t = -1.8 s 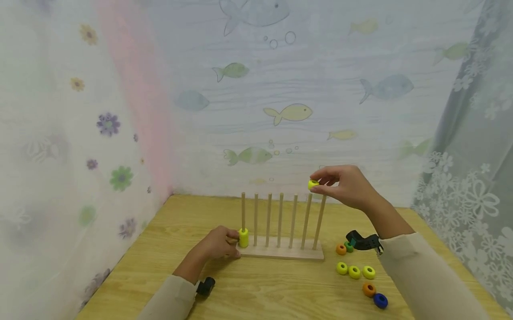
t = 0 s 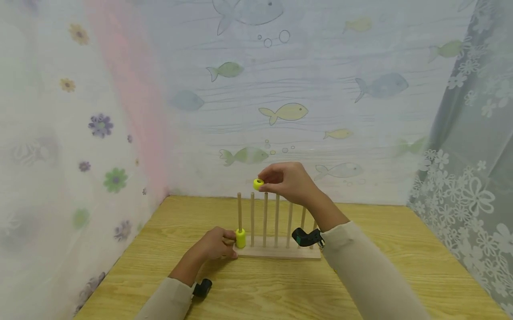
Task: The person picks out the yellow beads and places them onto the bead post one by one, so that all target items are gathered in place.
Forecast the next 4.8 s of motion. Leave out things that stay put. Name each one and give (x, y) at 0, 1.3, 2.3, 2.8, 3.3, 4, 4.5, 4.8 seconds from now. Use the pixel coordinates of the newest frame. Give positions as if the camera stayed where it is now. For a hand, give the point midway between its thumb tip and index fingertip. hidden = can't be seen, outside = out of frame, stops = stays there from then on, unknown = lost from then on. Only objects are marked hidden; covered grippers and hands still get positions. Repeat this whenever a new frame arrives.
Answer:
yellow bead: (258, 184) (240, 189) (238, 192) (238, 190) (241, 230) stops
right hand: (256, 186) (239, 192) (237, 194) (237, 192) (238, 192) (249, 192) (266, 197) (277, 200)

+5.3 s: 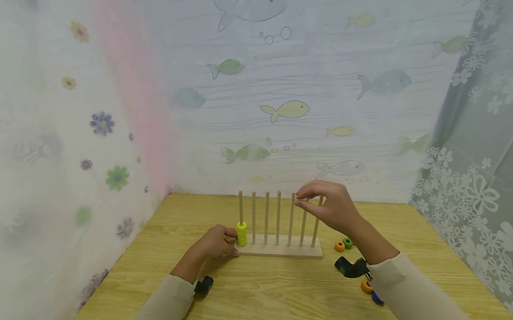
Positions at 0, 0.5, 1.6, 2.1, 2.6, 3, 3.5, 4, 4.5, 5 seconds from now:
yellow bead: hidden (368, 269) (368, 269) (368, 269) (368, 269) (367, 268) (366, 267) (365, 266) (365, 261) (364, 252)
right hand: (294, 203) (310, 219) (348, 242) (359, 253) (365, 264) (364, 265) (359, 266) (357, 265) (358, 258) (358, 250)

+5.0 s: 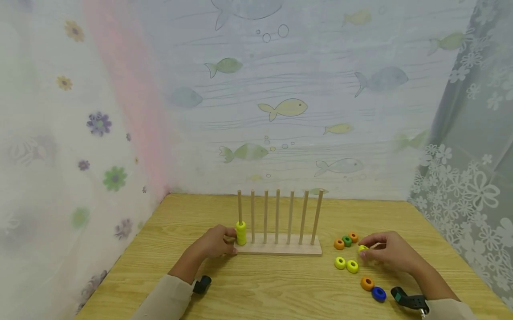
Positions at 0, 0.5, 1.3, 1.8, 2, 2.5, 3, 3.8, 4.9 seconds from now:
yellow bead: (363, 250) (361, 240) (355, 228) (351, 219) (349, 216) (345, 209) (343, 201) (338, 189) (318, 180)
right hand: (357, 248) (354, 240) (349, 228) (346, 220) (345, 218) (341, 211) (339, 204) (334, 192) (314, 183)

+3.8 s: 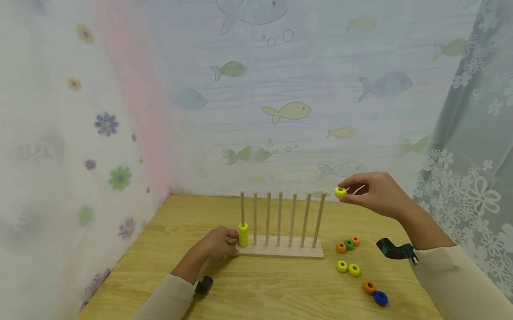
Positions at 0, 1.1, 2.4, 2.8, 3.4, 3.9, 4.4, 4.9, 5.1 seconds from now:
yellow bead: (341, 192) (321, 182) (287, 182) (277, 184) (269, 186) (258, 186) (248, 187) (244, 189) (243, 189)
right hand: (336, 194) (317, 185) (285, 186) (275, 187) (268, 188) (256, 188) (246, 189) (242, 191) (241, 191)

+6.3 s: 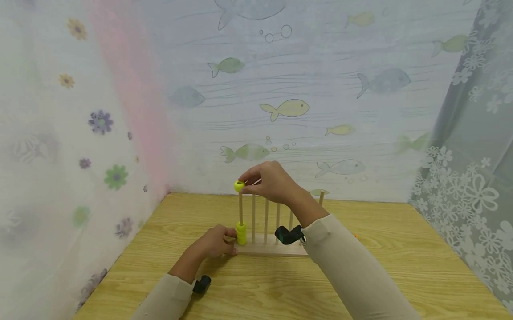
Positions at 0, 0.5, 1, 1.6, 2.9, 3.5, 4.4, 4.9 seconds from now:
yellow bead: (240, 187) (238, 188) (239, 189) (239, 189) (239, 193) (241, 220) stops
right hand: (238, 188) (237, 190) (237, 191) (238, 192) (239, 195) (240, 196) (249, 192) (262, 191)

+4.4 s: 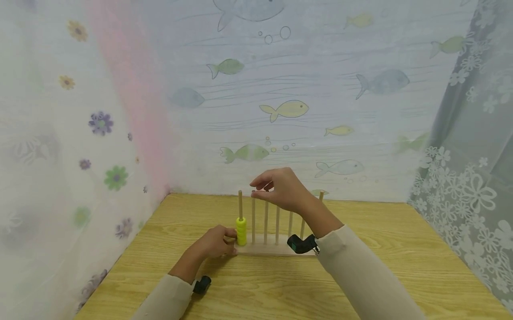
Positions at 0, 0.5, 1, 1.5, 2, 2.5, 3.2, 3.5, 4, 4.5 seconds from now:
right hand: (249, 192) (261, 191) (274, 199) (290, 211) (308, 222) (328, 228) (344, 245) (348, 249) (349, 257) (349, 258)

